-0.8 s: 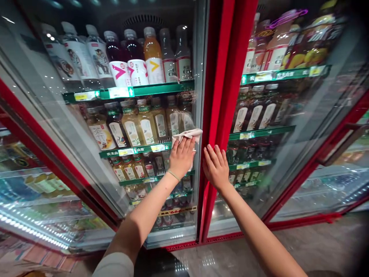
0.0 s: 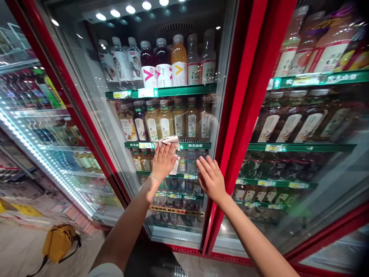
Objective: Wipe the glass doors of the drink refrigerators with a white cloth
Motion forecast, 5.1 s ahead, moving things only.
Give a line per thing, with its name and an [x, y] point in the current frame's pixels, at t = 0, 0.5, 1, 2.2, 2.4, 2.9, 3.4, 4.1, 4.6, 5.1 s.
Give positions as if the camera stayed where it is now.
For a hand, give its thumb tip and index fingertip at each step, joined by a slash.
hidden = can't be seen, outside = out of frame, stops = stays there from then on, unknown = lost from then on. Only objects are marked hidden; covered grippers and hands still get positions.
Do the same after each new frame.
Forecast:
white cloth: [169, 146] [113, 142] [108, 154] [115, 143] [114, 157] [121, 173] [131, 157] [148, 168] [166, 169] [185, 161]
left hand: [175, 157]/[172, 145] [124, 152]/[120, 141] [101, 148]/[108, 147] [96, 167]/[102, 166] [95, 171]/[102, 170] [100, 173]/[104, 172] [113, 171]/[115, 164] [135, 168]/[134, 157] [153, 164]/[148, 151] [159, 166]/[149, 150]
right hand: [200, 173]/[198, 162] [141, 169]/[130, 160] [112, 171]/[110, 155] [116, 154]/[108, 149] [114, 163]/[108, 160] [122, 173]/[115, 171] [131, 164]/[125, 161] [151, 166]/[145, 163] [168, 169]/[162, 166] [185, 164]/[181, 159]

